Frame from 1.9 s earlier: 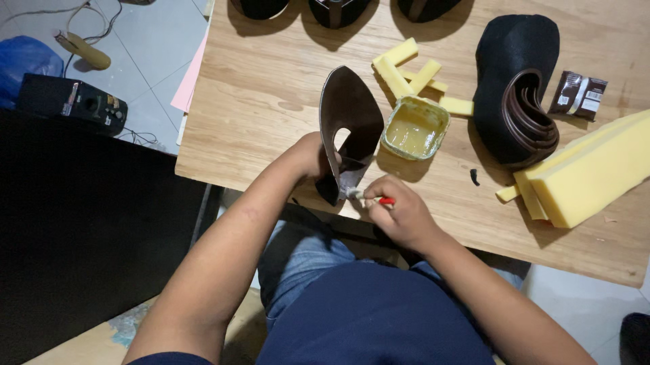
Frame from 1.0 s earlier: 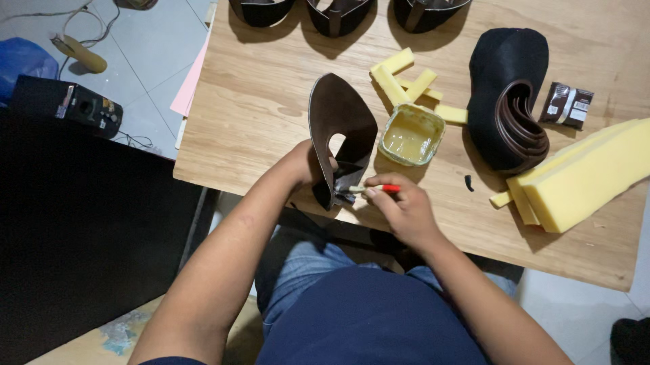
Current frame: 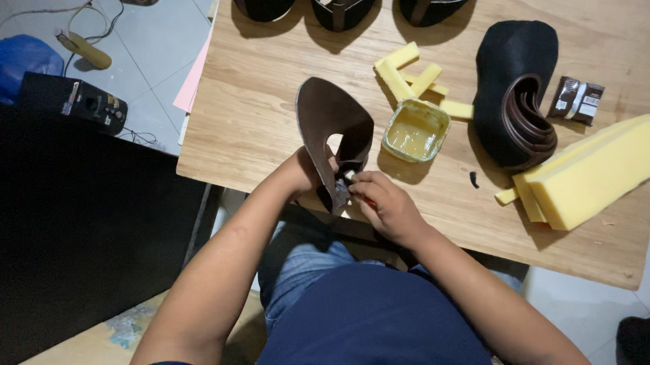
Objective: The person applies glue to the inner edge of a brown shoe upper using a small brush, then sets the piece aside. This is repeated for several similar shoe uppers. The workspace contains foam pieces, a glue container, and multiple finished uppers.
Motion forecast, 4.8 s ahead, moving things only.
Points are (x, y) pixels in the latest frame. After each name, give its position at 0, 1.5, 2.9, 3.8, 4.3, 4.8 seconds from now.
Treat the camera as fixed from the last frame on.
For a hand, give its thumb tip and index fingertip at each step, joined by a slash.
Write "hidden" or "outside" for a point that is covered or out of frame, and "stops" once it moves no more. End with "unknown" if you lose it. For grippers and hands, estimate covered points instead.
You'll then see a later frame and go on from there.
small glue brush with red-tipped handle: (354, 178) (347, 192) (393, 207) (367, 177) (356, 184) (365, 172)
brown-lined shoe upper: (335, 134) (290, 173) (319, 149) (290, 158) (289, 168) (292, 171)
left hand: (337, 165)/(335, 168) (329, 172)/(332, 167) (335, 167)/(336, 166) (323, 173)/(326, 171) (321, 175)/(320, 177) (327, 177)/(329, 182)
right hand: (358, 204)/(352, 189) (355, 210)/(354, 200) (392, 204)/(390, 201) (372, 179)/(371, 171) (361, 191)/(359, 179) (367, 183)/(363, 171)

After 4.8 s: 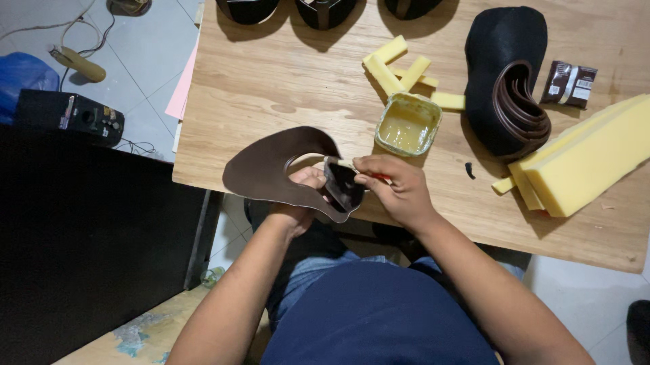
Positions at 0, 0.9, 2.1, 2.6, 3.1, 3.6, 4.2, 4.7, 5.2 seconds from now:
small glue brush with red-tipped handle: (360, 169) (372, 199) (434, 194) (451, 190) stops
brown-lined shoe upper: (287, 172) (299, 209) (331, 212) (501, 84) outside outside stops
nested stack of black shoe uppers: (507, 83) (507, 83) (507, 83) (507, 83) (507, 83) (507, 83) (542, 94) (608, 122) (605, 124)
left hand: (323, 176)/(325, 182) (329, 198)/(339, 186) (357, 198)/(362, 202) (325, 148)/(324, 133) (329, 155)/(304, 124) (329, 155)/(304, 123) (328, 148)/(302, 117) (328, 148)/(302, 118) (320, 162)/(305, 120)
right hand: (362, 180)/(358, 168) (369, 205)/(369, 197) (433, 195)/(440, 172) (520, 118)/(522, 105) outside (537, 80)/(540, 82) (538, 132)/(565, 113) (587, 187)/(639, 163) (586, 200)/(631, 184)

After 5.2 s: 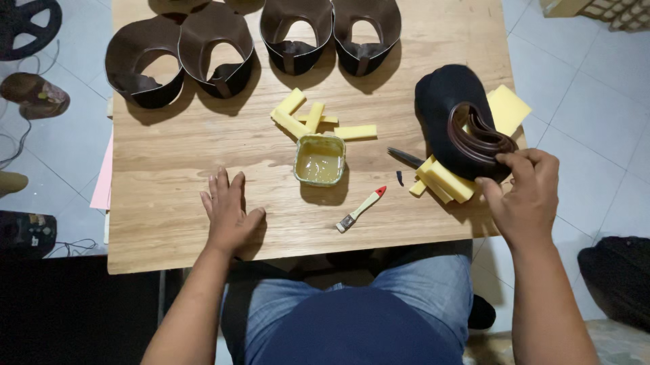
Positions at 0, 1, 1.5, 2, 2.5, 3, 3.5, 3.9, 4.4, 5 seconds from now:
small glue brush with red-tipped handle: (361, 209) (361, 209) (361, 209) (361, 209) (361, 209) (361, 209) (361, 209) (361, 209) (355, 210) (355, 148)
brown-lined shoe upper: hidden (296, 310) (257, 317) (247, 307) (269, 195) (259, 321) (258, 275) (263, 260) (248, 239) (245, 231)
left hand: (262, 210)/(239, 175) (304, 223)/(318, 206) (324, 235)/(324, 205) (287, 226)/(303, 229) (176, 245)/(177, 241) (281, 261)/(286, 251) (331, 260)/(307, 233) (296, 243)/(294, 223) (282, 226)/(277, 206) (276, 220)/(275, 199)
right hand: (480, 182)/(502, 162) (355, 249)/(341, 257) (327, 251)/(323, 233) (328, 289)/(321, 251) (346, 231)/(349, 212) (337, 243)/(332, 222) (324, 246)/(319, 231) (343, 219)/(345, 211) (358, 197)/(370, 191) (380, 140)/(377, 135)

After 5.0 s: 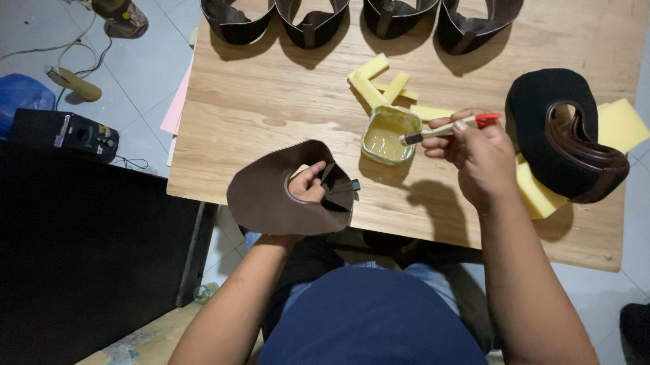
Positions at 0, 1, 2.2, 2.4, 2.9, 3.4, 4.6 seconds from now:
small glue brush with red-tipped handle: (447, 129) (385, 182) (360, 186) (346, 176) (417, 129) (374, 168) (370, 194)
brown-lined shoe upper: (290, 190) (286, 195) (292, 172) (293, 171) (295, 181) (301, 179) (300, 182)
left hand: (323, 187)/(326, 165) (319, 196)/(328, 167) (324, 190)/(339, 172) (326, 187)/(337, 166) (329, 190)/(339, 166) (334, 188)/(352, 166) (329, 174)/(337, 159)
right hand: (461, 128)/(458, 123) (394, 189)/(388, 182) (362, 191)/(358, 183) (358, 197)/(352, 187) (416, 137)/(418, 132) (380, 178)/(378, 165) (372, 199)/(368, 194)

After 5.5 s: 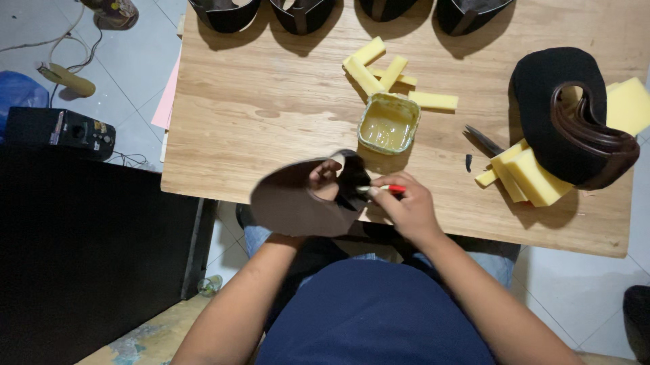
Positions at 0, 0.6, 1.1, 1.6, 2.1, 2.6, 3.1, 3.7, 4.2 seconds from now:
small glue brush with red-tipped handle: (377, 190) (389, 178) (375, 180) (403, 125) (368, 175) (356, 187) (350, 197) (352, 180) (358, 182)
brown-lined shoe upper: (308, 195) (293, 171) (298, 175) (298, 176) (293, 179) (299, 179) (295, 156) (301, 154) (303, 160)
left hand: (334, 174)/(331, 163) (329, 175)/(337, 164) (337, 184)/(347, 162) (321, 175)/(326, 151) (315, 169)/(319, 144) (317, 171)/(322, 145) (322, 181)/(330, 159) (328, 177)/(336, 161) (328, 180)/(331, 160)
right hand: (376, 192)/(377, 185) (399, 178)/(395, 173) (377, 185)/(378, 177) (396, 126)/(403, 122) (368, 182)/(369, 169) (352, 194)/(356, 185) (350, 206)/(351, 196) (356, 205)/(357, 195) (364, 203)/(363, 193)

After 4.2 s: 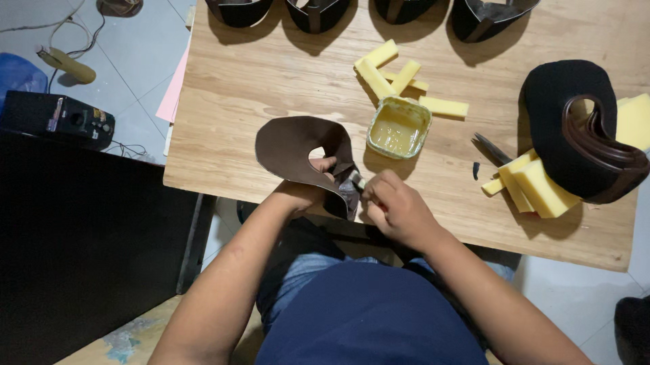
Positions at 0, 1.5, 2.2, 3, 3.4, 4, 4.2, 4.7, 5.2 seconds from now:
small glue brush with red-tipped handle: (364, 186) (374, 207) (378, 194) (387, 205) (362, 189) (363, 213) (368, 216) (383, 206) (389, 190)
brown-lined shoe upper: (308, 159) (304, 196) (311, 182) (306, 171) (306, 167) (302, 177) (301, 192) (300, 175) (310, 168)
left hand: (332, 181)/(336, 160) (325, 186)/(332, 159) (337, 187)/(354, 174) (334, 189)/(346, 172) (336, 188)/(353, 173) (329, 187)/(339, 172) (329, 195)/(338, 176) (329, 189)/(341, 175) (333, 186)/(343, 167)
right hand: (370, 207)/(369, 197) (375, 212)/(375, 208) (374, 196)/(378, 190) (395, 220)/(392, 213) (367, 211)/(363, 199) (370, 223)/(364, 218) (371, 225)/(365, 222) (388, 214)/(383, 207) (385, 220)/(386, 210)

